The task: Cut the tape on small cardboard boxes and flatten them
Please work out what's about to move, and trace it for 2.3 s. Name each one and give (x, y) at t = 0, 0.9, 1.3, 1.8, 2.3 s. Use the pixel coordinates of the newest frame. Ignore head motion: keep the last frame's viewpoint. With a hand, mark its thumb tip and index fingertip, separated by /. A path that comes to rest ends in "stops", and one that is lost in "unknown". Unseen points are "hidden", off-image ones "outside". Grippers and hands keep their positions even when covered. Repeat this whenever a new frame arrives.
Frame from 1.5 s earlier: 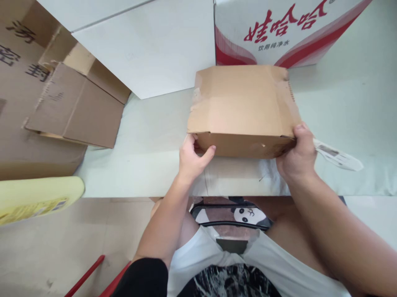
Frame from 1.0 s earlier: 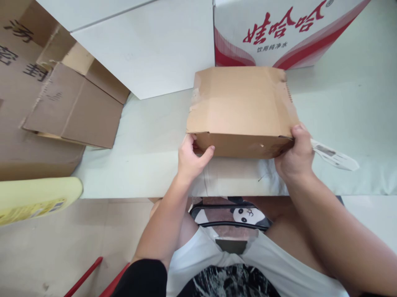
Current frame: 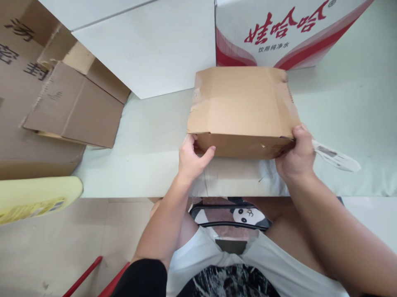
right hand: (294, 127)/(289, 136) (297, 126)/(292, 137) (296, 127)/(291, 137) (298, 124)/(291, 137) (302, 123)/(295, 137)

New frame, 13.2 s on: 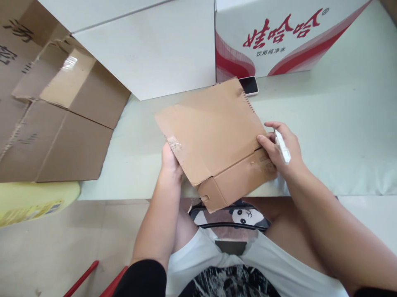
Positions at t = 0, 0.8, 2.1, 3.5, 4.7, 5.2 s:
small brown cardboard box: (217, 142) (225, 134) (222, 112) hidden (367, 38) (367, 38)
small brown cardboard box: (57, 142) (57, 142) (57, 142) (57, 142) (92, 155) (187, 160)
white utility knife: (282, 146) (290, 149) (276, 155) hidden (55, 171) (211, 263)
left hand: (175, 128)/(186, 132) (197, 139)/(188, 126) (201, 137)/(197, 135) (194, 141)/(195, 145) outside unknown
right hand: (257, 138)/(264, 127) (258, 137)/(260, 135) (244, 142)/(248, 140) unknown

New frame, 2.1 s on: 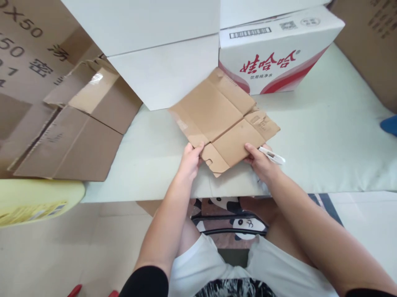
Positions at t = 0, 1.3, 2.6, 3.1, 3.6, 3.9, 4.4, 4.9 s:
small brown cardboard box: (222, 122) hidden (333, 69) stops
small brown cardboard box: (69, 144) (69, 144) (103, 157) (194, 159) (211, 152) (220, 166) (223, 169) (231, 155)
white utility knife: (272, 155) hidden (85, 162) (224, 229) (296, 155) (292, 181) (270, 185) (344, 152)
left hand: (206, 141)/(202, 139) (201, 143)/(202, 147) outside/(25, 218) unknown

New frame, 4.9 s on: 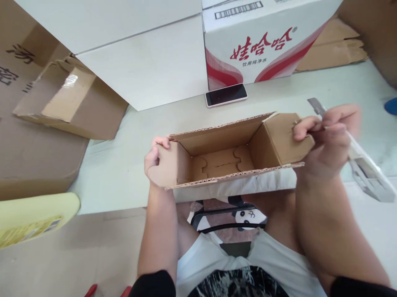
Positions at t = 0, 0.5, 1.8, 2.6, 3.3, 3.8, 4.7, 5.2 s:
small brown cardboard box: (226, 154) (192, 123) (210, 136) (213, 137) (214, 135) (214, 134) (199, 131) (197, 128)
white utility knife: (354, 151) (281, 145) (302, 142) (286, 139) (299, 135) (300, 129) (264, 137) (260, 140)
left hand: (157, 146)/(165, 150) (147, 138)/(164, 141) (185, 151)/(181, 147) (192, 151)/(187, 145) (193, 147)/(189, 139) (186, 146)/(184, 139) (165, 144)/(164, 142) (166, 143)/(163, 147)
right hand: (325, 125)/(324, 132) (252, 136)/(260, 130) (293, 112)/(263, 117) (255, 127)/(252, 126) (261, 134)/(259, 135) (276, 128)/(274, 139) (248, 145)/(246, 153) (243, 150)/(239, 157)

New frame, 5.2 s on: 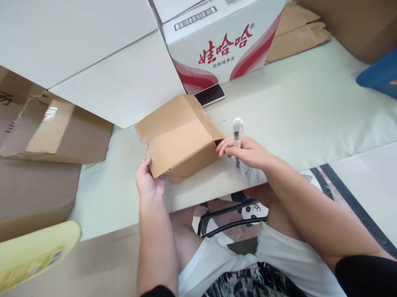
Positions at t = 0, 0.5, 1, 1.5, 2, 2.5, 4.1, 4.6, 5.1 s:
small brown cardboard box: (178, 138) (179, 134) (182, 136) (183, 136) (184, 136) (183, 134) (188, 147) (188, 165) (193, 143)
white utility knife: (238, 139) (222, 135) (218, 140) (214, 148) (214, 148) (219, 140) (243, 121) (246, 122) (262, 114)
right hand: (224, 151)/(222, 158) (216, 148)/(210, 137) (212, 154)/(217, 152) (210, 159)/(211, 156) (211, 157)/(211, 153) (215, 150)/(214, 146) (229, 127)/(233, 133) (229, 132)/(232, 138) (242, 120)/(245, 122)

